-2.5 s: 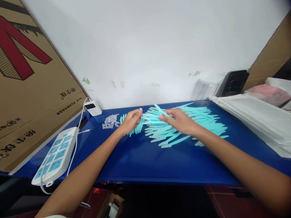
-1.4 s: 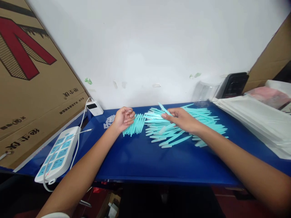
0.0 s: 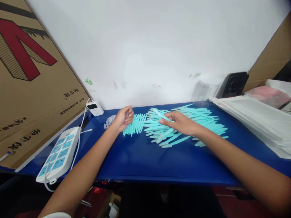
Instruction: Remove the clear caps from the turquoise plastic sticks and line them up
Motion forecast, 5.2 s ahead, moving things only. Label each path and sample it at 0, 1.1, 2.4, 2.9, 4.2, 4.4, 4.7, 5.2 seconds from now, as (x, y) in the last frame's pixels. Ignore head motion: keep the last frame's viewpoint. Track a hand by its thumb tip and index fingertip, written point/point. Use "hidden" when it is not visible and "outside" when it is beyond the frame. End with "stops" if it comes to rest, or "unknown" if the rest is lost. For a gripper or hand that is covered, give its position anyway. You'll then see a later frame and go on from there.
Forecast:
bunch of turquoise plastic sticks: (162, 116) (162, 114) (175, 103) (176, 103) (176, 102) (175, 102) (175, 101) (163, 106)
left hand: (132, 105)/(131, 111) (124, 105)/(125, 106) (115, 116)/(111, 117) (118, 110)/(114, 111) (117, 113)/(113, 109) (118, 114)/(113, 110) (120, 111)/(115, 107) (173, 107)/(178, 107)
right hand: (158, 123)/(174, 121) (162, 114)/(175, 119) (177, 101)/(186, 110) (178, 100)/(186, 110) (178, 99)/(184, 111) (178, 99)/(184, 111) (178, 100)/(185, 111) (170, 107)/(167, 112)

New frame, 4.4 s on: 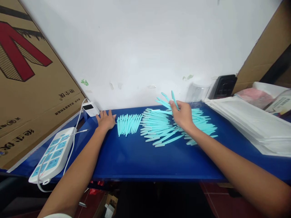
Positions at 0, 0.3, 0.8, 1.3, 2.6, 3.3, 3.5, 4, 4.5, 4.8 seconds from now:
bunch of turquoise plastic sticks: (169, 102) (168, 102) (156, 106) (141, 109) hidden hidden hidden hidden hidden hidden
single turquoise plastic stick: hidden hidden (166, 103) (162, 108) (163, 119) hidden hidden hidden hidden hidden
left hand: (114, 114)/(109, 111) (116, 111)/(112, 108) (165, 107)/(170, 107) (149, 100)/(156, 109) (144, 114)/(140, 119) (127, 119)/(125, 121) (127, 122)/(125, 124) (120, 117)/(114, 123) (121, 119)/(117, 126) (127, 121)/(119, 127)
right hand: (171, 100)/(177, 111) (171, 100)/(177, 111) (162, 107)/(160, 113) (159, 109)/(155, 115) (158, 108)/(158, 121) (158, 121)/(158, 116) (159, 122)/(157, 116) (159, 120)/(160, 120) (160, 120)/(162, 120) (162, 119)/(164, 119)

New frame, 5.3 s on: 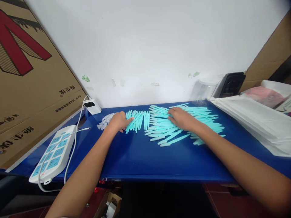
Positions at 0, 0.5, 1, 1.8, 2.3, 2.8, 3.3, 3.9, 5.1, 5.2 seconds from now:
bunch of turquoise plastic sticks: (162, 113) (162, 112) (164, 109) (153, 120) (152, 118) (154, 115) (155, 115) (156, 112) stops
left hand: (135, 120)/(127, 125) (134, 117)/(125, 124) (135, 109)/(130, 109) (149, 110)/(145, 114) (144, 108)/(145, 118) (147, 110)/(142, 121) (146, 109)/(141, 121) (149, 112)/(145, 123) (113, 113)/(107, 118) (117, 107)/(112, 112)
right hand: (168, 117)/(169, 116) (169, 116)/(170, 116) (170, 111)/(172, 114) (157, 122)/(160, 130) (155, 120)/(161, 128) (155, 116)/(165, 126) (155, 116)/(166, 126) (157, 113)/(163, 122) (159, 114)/(171, 121) (159, 116)/(171, 123)

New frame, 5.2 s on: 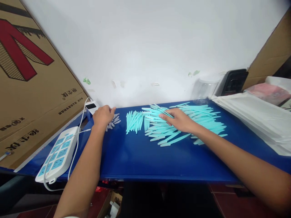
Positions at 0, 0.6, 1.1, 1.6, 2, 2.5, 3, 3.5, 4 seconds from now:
bunch of turquoise plastic sticks: (158, 113) (154, 118) (163, 111) (160, 113) (155, 121) (156, 128) (155, 129) (161, 121) (159, 113)
left hand: (118, 108)/(113, 113) (144, 110)/(137, 119) (123, 101)/(121, 111) (114, 111)/(109, 115) (143, 111)/(144, 112) (152, 121)/(154, 119) (152, 119)/(152, 122) (122, 103)/(121, 106) (115, 111)/(114, 113)
right hand: (158, 116)/(171, 123) (156, 119)/(169, 128) (163, 112)/(174, 119) (159, 115)/(173, 123) (158, 125)/(172, 130) (157, 130)/(169, 135) (156, 128)/(168, 131) (163, 120)/(177, 124) (161, 111)/(165, 122)

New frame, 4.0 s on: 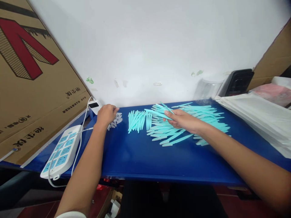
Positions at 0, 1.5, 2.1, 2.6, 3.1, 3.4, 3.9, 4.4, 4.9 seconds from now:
bunch of turquoise plastic sticks: (161, 113) (128, 106) hidden hidden hidden hidden hidden hidden hidden
bunch of turquoise plastic sticks: hidden hidden hidden hidden hidden hidden (163, 112) (164, 111) (155, 117)
left hand: (117, 110)/(115, 112) (131, 108)/(129, 113) (129, 114)/(126, 117) (122, 114)/(122, 114) (123, 117)/(121, 118) (121, 114)/(118, 113) (134, 112)/(134, 111) (140, 111)/(139, 112) (148, 112)/(144, 119)
right hand: (163, 111)/(166, 122) (163, 111)/(163, 116) (165, 114)/(164, 118) (165, 114)/(164, 117) (166, 113)/(165, 116) (170, 113)/(170, 112) (167, 118)/(168, 118) (170, 112)/(174, 116) (159, 119)/(163, 122)

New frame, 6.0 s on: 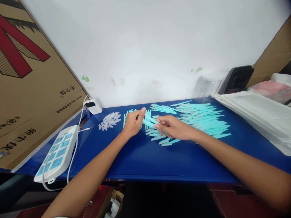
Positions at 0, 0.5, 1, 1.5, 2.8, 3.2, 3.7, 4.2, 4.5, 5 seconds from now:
bunch of turquoise plastic sticks: (151, 122) (153, 124) (153, 122) (153, 116) (159, 110) (158, 110) (165, 105) (163, 106) (157, 111) (154, 116)
single turquoise plastic stick: hidden (158, 130) (147, 141) (139, 127) hidden hidden hidden hidden hidden hidden
left hand: (146, 109)/(138, 121) (148, 109)/(140, 122) (149, 110)/(139, 123) (131, 100)/(130, 115) (146, 108)/(139, 122) (147, 106)/(136, 119) (112, 110)/(108, 115) (147, 110)/(145, 115) (159, 115)/(156, 126) (155, 113)/(152, 121)
right hand: (153, 127)/(162, 130) (153, 127)/(163, 132) (153, 128)/(160, 135) (154, 121)/(160, 129) (162, 113)/(165, 116) (162, 112)/(165, 115) (168, 107)/(172, 111) (165, 108)/(170, 113) (159, 115)/(165, 120) (156, 117)/(158, 126)

